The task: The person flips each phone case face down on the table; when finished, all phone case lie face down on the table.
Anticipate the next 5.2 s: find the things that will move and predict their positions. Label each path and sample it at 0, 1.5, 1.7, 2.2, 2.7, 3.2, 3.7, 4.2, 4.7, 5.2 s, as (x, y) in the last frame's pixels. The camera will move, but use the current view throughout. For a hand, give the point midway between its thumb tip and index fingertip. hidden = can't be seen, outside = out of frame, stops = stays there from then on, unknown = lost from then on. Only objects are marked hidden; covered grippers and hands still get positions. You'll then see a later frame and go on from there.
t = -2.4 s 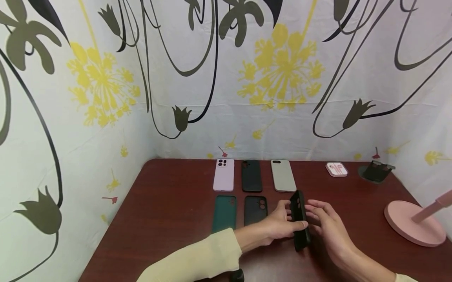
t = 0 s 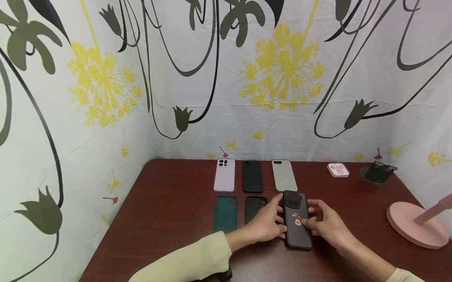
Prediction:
plain black phone case: (256, 217) (256, 217) (256, 217) (256, 217) (256, 217) (256, 217) (258, 222) (259, 224) (262, 223) (264, 222)
left hand: (290, 210) (291, 212) (293, 211) (287, 210) (254, 194) (252, 201) (253, 206) (256, 208) (260, 209) (265, 212)
right hand: (309, 210) (306, 210) (307, 211) (306, 206) (285, 214) (274, 214) (273, 215) (275, 215) (281, 210) (281, 208)

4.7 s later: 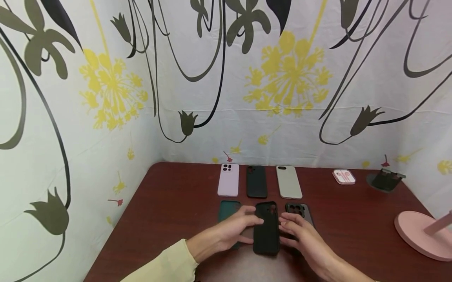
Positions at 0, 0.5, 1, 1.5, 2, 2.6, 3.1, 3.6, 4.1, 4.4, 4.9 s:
left hand: (264, 214) (269, 217) (274, 217) (272, 219) (270, 220) (260, 217) (255, 219) (257, 223) (260, 221) (260, 223) (260, 225)
right hand: (286, 216) (285, 213) (285, 212) (282, 214) (278, 219) (273, 221) (274, 220) (278, 218) (279, 219) (277, 219) (275, 221)

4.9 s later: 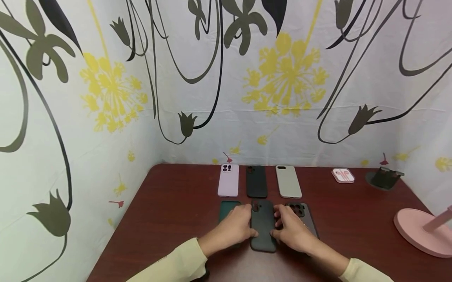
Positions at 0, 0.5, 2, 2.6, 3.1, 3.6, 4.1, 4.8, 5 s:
left hand: (260, 225) (258, 225) (220, 207) (226, 209) (227, 210) (230, 210) (235, 212) stops
right hand: (275, 221) (274, 221) (239, 221) (240, 217) (242, 214) (243, 214) (250, 208) (247, 205) (244, 206)

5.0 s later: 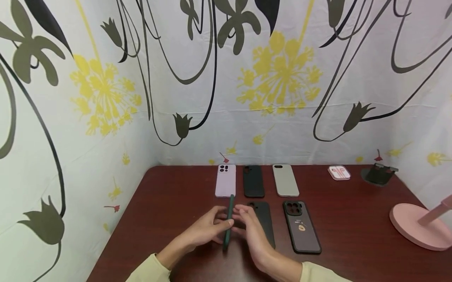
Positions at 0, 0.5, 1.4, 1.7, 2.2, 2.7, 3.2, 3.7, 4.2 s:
dark green phone case: (229, 223) (225, 223) (215, 224) (215, 224) (217, 225) (217, 225) stops
left hand: (234, 214) (229, 214) (214, 214) (214, 215) (215, 218) stops
right hand: (241, 207) (237, 212) (230, 214) (231, 213) (232, 214) (231, 215) (233, 216) (236, 220) (232, 220)

